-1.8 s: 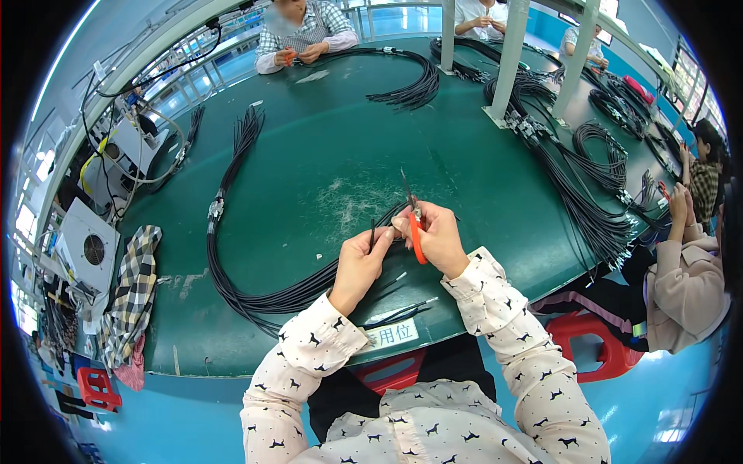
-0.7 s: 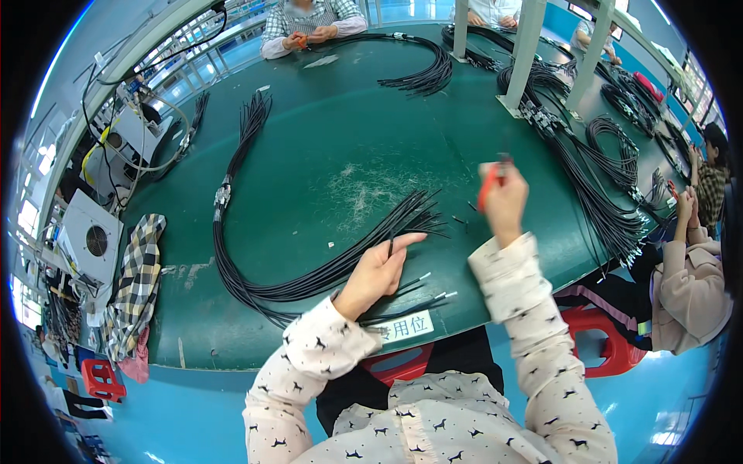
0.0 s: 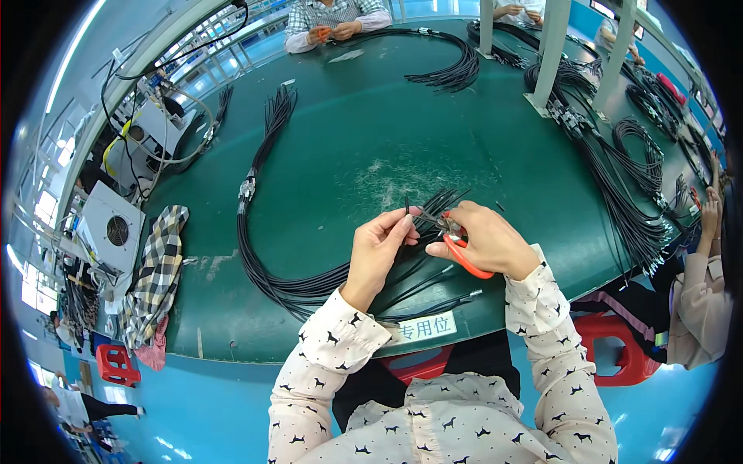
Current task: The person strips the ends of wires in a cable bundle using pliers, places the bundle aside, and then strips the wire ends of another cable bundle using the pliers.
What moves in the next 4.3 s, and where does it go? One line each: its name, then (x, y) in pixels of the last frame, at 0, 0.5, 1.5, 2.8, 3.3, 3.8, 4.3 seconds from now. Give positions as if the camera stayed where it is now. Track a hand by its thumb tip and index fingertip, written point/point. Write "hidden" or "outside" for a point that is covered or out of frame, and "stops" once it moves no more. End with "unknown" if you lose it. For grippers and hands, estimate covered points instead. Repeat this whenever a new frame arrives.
orange-handled cutting pliers: (454, 237) (440, 241) (442, 244) (431, 221) (430, 249) (446, 272) (471, 292)
black cable bundle: (265, 282) (264, 281) (265, 279) (270, 263) (269, 260) (274, 265) (277, 274)
left hand: (408, 221)/(416, 215) (415, 229)/(415, 221) (411, 235)/(412, 228) (410, 234)/(416, 226) (413, 253)/(418, 259) (420, 287)/(424, 287) (445, 301)/(452, 292)
right hand: (432, 252)/(452, 223) (423, 252)/(445, 223) (435, 244)/(441, 231) (419, 222)/(437, 222) (428, 256)/(433, 243) (449, 281)/(451, 267) (471, 297)/(468, 286)

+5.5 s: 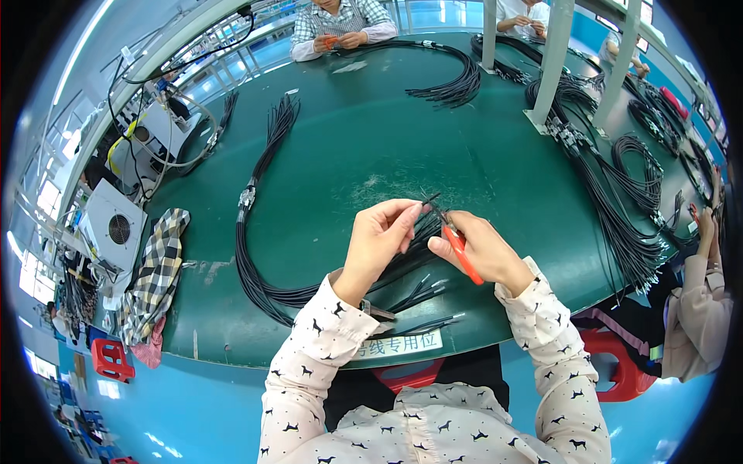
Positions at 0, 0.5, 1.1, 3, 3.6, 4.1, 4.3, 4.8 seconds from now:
orange-handled cutting pliers: (454, 238) (452, 245) (460, 246) (460, 247) (468, 242) (472, 225) stops
left hand: (418, 214)/(424, 209) (423, 223)/(426, 212) (426, 234)/(437, 244) (433, 230)/(438, 231) (431, 228)/(437, 237) (442, 230)/(446, 240) (441, 228)/(445, 237) (442, 226)/(450, 234)
right hand: (428, 245)/(452, 236) (425, 257)/(449, 230) (438, 265)/(455, 231) (436, 260)/(457, 232) (451, 259)/(463, 226) (449, 225)/(450, 224) (452, 222)/(452, 222) (452, 216)/(455, 220)

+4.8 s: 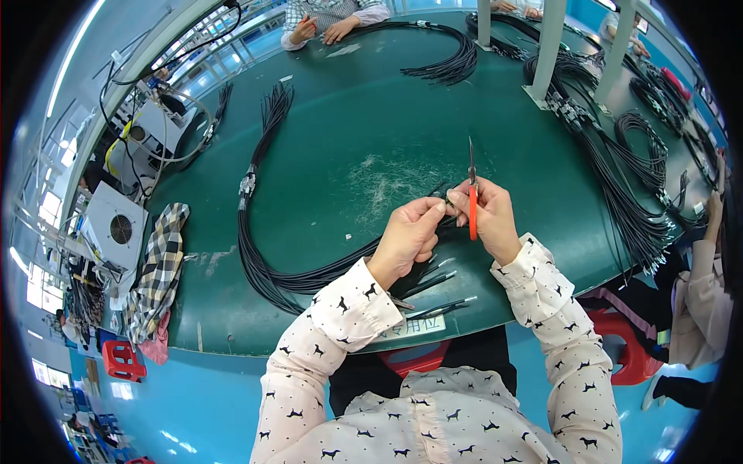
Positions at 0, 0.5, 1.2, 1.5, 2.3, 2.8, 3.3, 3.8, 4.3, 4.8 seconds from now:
orange-handled cutting pliers: (472, 197) (465, 195) (508, 195) (502, 206) (468, 224) (461, 225) (459, 227) (460, 228) (465, 230) (473, 231)
left hand: (442, 204)/(451, 212) (443, 203)/(451, 210) (445, 234)/(449, 227) (445, 214)/(450, 205) (437, 205)/(439, 200) (433, 203)/(433, 201) (431, 200)/(431, 201) (433, 203)/(436, 202) (438, 214)/(432, 209) (440, 225)/(443, 229)
right hand: (452, 194)/(455, 197) (453, 193)/(459, 195) (492, 185)/(504, 204) (481, 206)/(494, 208) (443, 234)/(467, 212) (436, 237)/(458, 213) (434, 246)/(457, 212) (435, 244)/(455, 209) (440, 250)/(461, 215) (458, 260)/(470, 215)

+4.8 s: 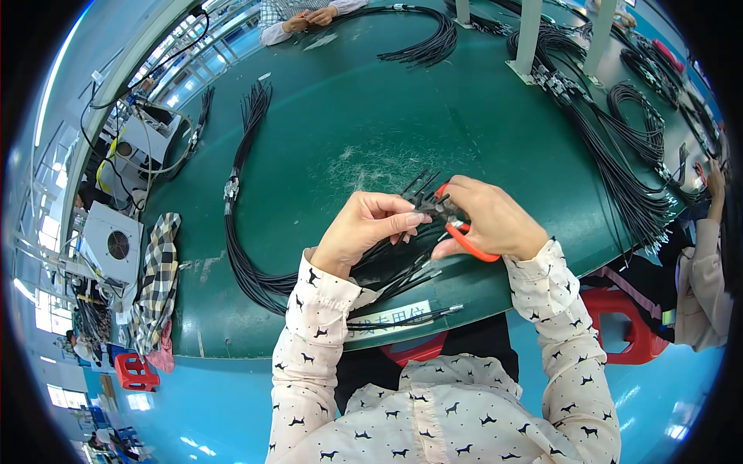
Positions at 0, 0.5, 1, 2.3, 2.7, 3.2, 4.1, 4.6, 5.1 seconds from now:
orange-handled cutting pliers: (455, 220) (457, 191) (457, 188) (453, 210) (454, 212) (460, 214) (473, 192) (471, 197) (462, 201)
left hand: (418, 217)/(422, 220) (429, 206)/(441, 212) (423, 197)/(432, 199) (429, 202)/(429, 197) (428, 201)/(427, 197) (425, 211)/(428, 204) (436, 206)/(442, 196) (439, 207)/(445, 198) (441, 213)/(448, 204)
right hand: (440, 251)/(452, 202) (430, 198)/(430, 194) (428, 183)/(430, 185) (432, 234)/(456, 190) (436, 224)/(454, 190) (442, 236)/(458, 194) (447, 191)/(445, 187) (452, 192)/(453, 191) (459, 204)/(464, 198)

